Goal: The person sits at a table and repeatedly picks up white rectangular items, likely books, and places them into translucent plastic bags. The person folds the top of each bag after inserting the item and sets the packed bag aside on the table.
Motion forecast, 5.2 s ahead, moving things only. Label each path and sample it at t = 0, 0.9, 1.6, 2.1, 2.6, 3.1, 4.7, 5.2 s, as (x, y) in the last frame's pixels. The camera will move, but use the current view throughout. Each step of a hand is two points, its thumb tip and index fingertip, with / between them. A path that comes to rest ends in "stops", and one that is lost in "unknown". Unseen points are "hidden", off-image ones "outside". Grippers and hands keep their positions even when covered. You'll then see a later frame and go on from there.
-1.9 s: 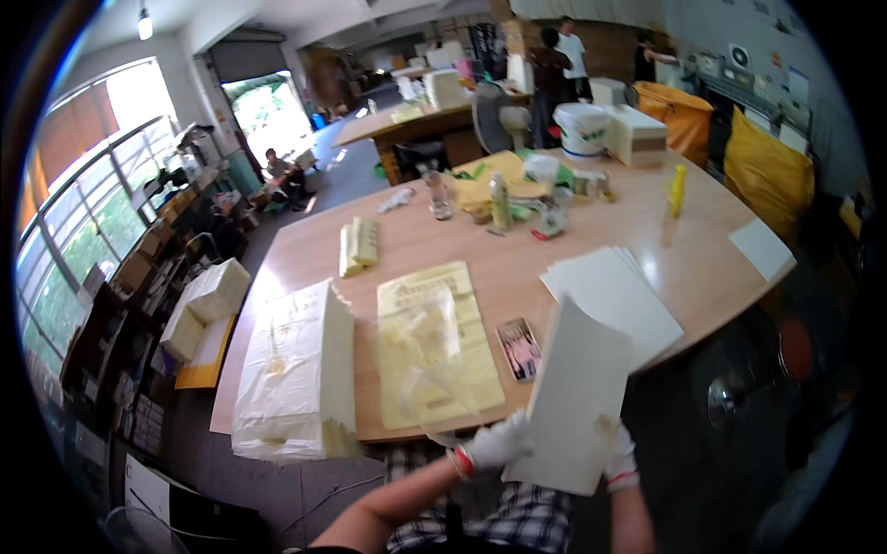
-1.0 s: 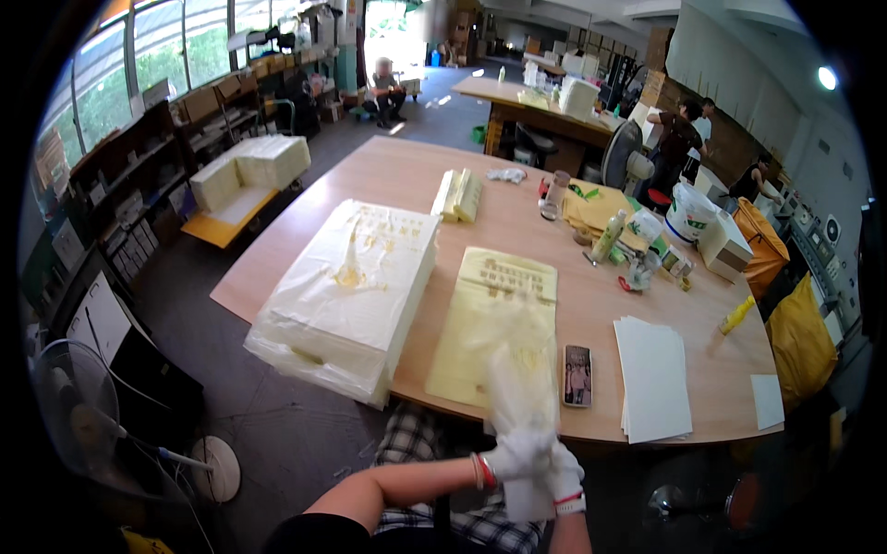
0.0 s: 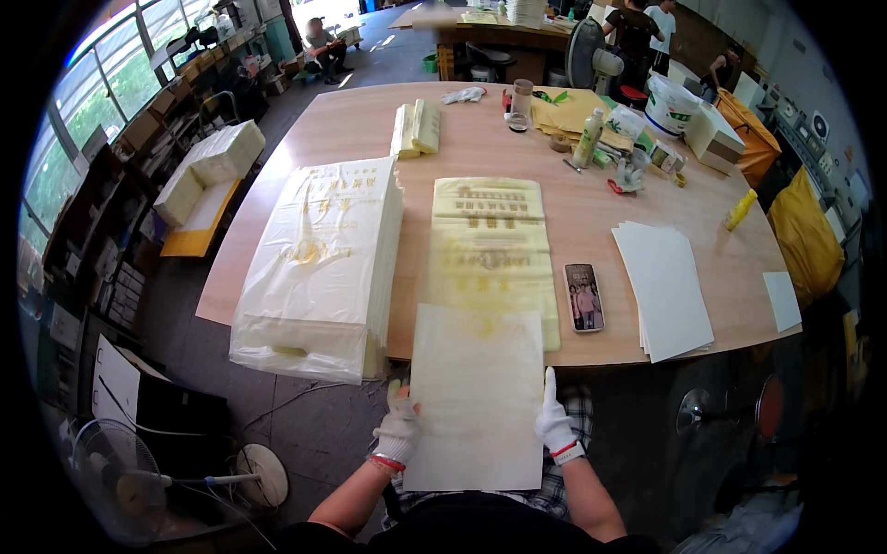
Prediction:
white paper booklet: (477, 397) (485, 375) (316, 246) stops
translucent printed plastic bag: (481, 325) (485, 378) (313, 258) (308, 251) stops
white paper booklet: (665, 288) (665, 288) (665, 288) (665, 288) (665, 288) (665, 288) (597, 360) (635, 354)
translucent printed plastic bag: (491, 256) (491, 256) (491, 256) (491, 256) (497, 255) (488, 255) (494, 293) (494, 293)
left hand: (417, 410)/(409, 396) (454, 449)/(454, 449) (269, 359)/(270, 352) (494, 335)/(489, 330) (494, 326)/(488, 321) (499, 267)/(502, 258) (573, 405)/(564, 367) (496, 319)/(490, 277)
right hand: (540, 410)/(556, 369) (537, 432)/(533, 419) (382, 379)/(380, 366) (529, 421)/(524, 415) (505, 332)/(503, 325) (486, 299)/(493, 288) (631, 386)/(615, 376) (619, 423)/(629, 403)

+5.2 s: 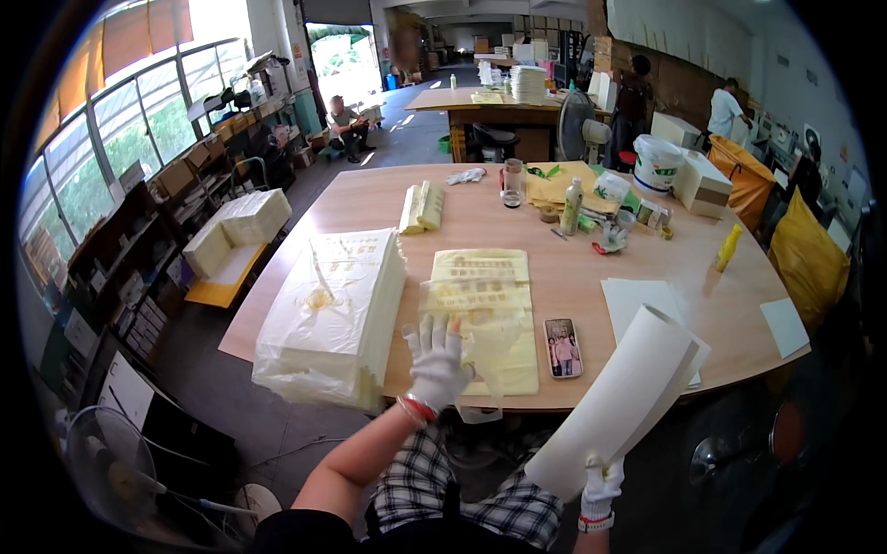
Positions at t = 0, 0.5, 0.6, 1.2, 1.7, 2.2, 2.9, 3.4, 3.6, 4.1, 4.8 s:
white paper booklet: (619, 399) (527, 399) (511, 394) (481, 434) (467, 441) (466, 403) (466, 402) (462, 400) (459, 399) (359, 306) (332, 291)
translucent printed plastic bag: (474, 339) (497, 354) (489, 340) (481, 358) (469, 433) (468, 407) (468, 408) (463, 406) (460, 405) (359, 317) (328, 299)
left hand: (471, 360)/(464, 323) (555, 416)/(557, 401) (526, 397)/(528, 377) (429, 409)/(427, 387) (399, 512)/(398, 498) (411, 491)/(413, 487) (422, 482)/(422, 473) (416, 467)/(415, 463) (413, 466)/(410, 464) (294, 390)/(301, 392) (423, 449)/(425, 441)
right hand: (593, 456)/(605, 438) (541, 430)/(550, 418) (526, 407)/(543, 393) (540, 417)/(547, 376) (513, 530)/(523, 499) (532, 509)/(533, 491) (533, 476)/(537, 462) (500, 481)/(499, 470) (487, 485)/(485, 474) (429, 390)/(426, 375) (482, 467)/(479, 468)

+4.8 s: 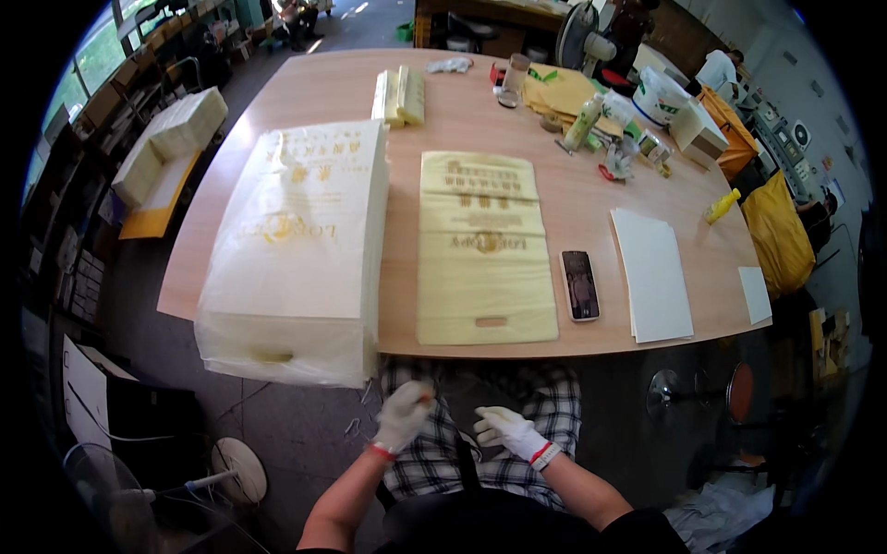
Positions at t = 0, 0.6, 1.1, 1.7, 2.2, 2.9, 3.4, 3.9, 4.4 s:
white paper booklet: (653, 274) (653, 274) (653, 274) (653, 274) (655, 271) (623, 349) (630, 358) (571, 372) (483, 338)
translucent printed plastic bag: (484, 247) (485, 239) (494, 244) (475, 260) (475, 260) (475, 260) (475, 260) (490, 272) (479, 266)
left hand: (426, 405)/(427, 397) (479, 311)/(472, 312) (469, 238)/(473, 238) (475, 311)/(481, 279) (552, 381)/(564, 363) (582, 373)/(582, 348) (551, 400)/(577, 371) (536, 272)/(542, 255) (505, 342)/(512, 322)
right hand: (489, 414)/(480, 411) (501, 372)/(487, 367) (516, 323)/(534, 308) (569, 335)/(575, 318) (622, 316)/(639, 300) (634, 376)/(619, 372) (605, 402)/(608, 383) (576, 426)/(583, 408) (532, 316)/(554, 297)

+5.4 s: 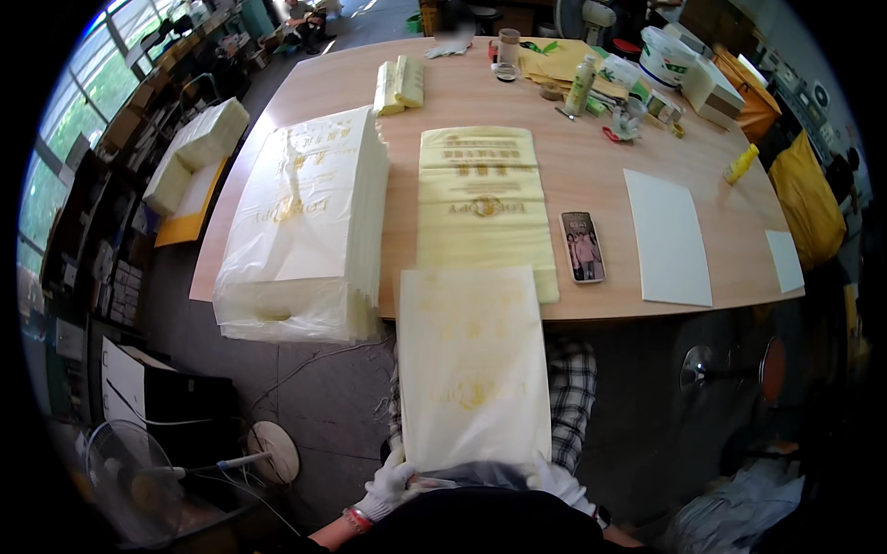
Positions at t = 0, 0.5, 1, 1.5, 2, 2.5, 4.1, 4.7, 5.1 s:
white paper booklet: (473, 367) (477, 318) (286, 187) (295, 199) stops
translucent printed plastic bag: (473, 374) (476, 327) (285, 200) (290, 211) stops
white paper booklet: (668, 237) (668, 237) (668, 237) (668, 237) (668, 237) (668, 237) (640, 314) (618, 323) (643, 325)
translucent printed plastic bag: (482, 208) (482, 208) (482, 208) (482, 208) (492, 204) (497, 205) (509, 224) stops
left hand: (424, 464)/(424, 444) (420, 409)/(425, 408) (224, 288)/(224, 284) (421, 352)/(421, 346) (482, 278)/(476, 280) (450, 211)/(453, 211) (611, 328)/(610, 324) (575, 410)/(585, 368) (539, 306)/(524, 265)
right hand: (532, 470)/(538, 445) (544, 397)/(542, 383) (358, 306)/(350, 302) (465, 373)/(456, 372) (505, 368)/(494, 364) (505, 283)/(509, 281) (616, 374)/(628, 356) (599, 362)/(608, 354) (637, 373)/(641, 363)

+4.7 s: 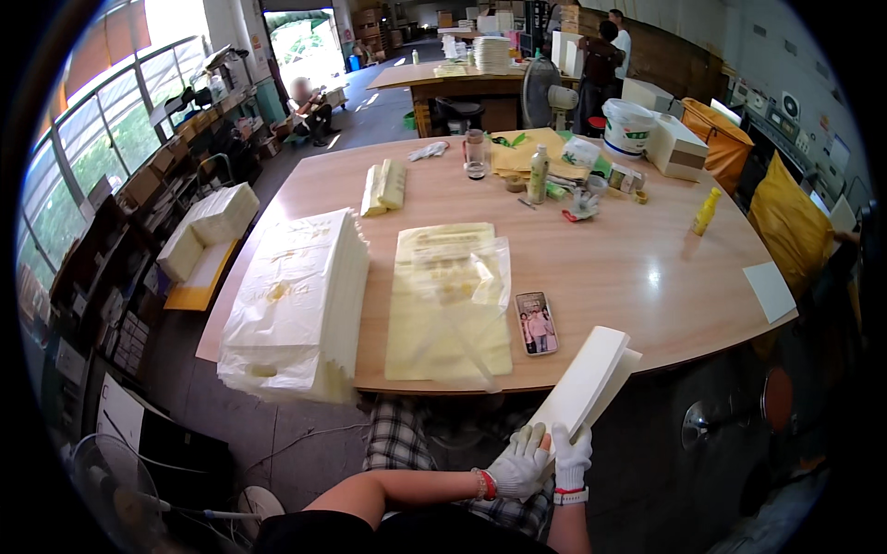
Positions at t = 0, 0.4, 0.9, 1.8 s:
white paper booklet: (582, 391) (601, 389) (520, 416) (453, 428)
translucent printed plastic bag: (460, 309) (460, 309) (470, 335) (457, 362)
left hand: (540, 474)/(545, 434) (486, 377)/(466, 341) (506, 377)/(518, 364) (396, 429)/(393, 420)
right hand: (559, 427)/(572, 420) (589, 431)/(593, 422) (527, 437)/(527, 423) (513, 440)/(523, 401)

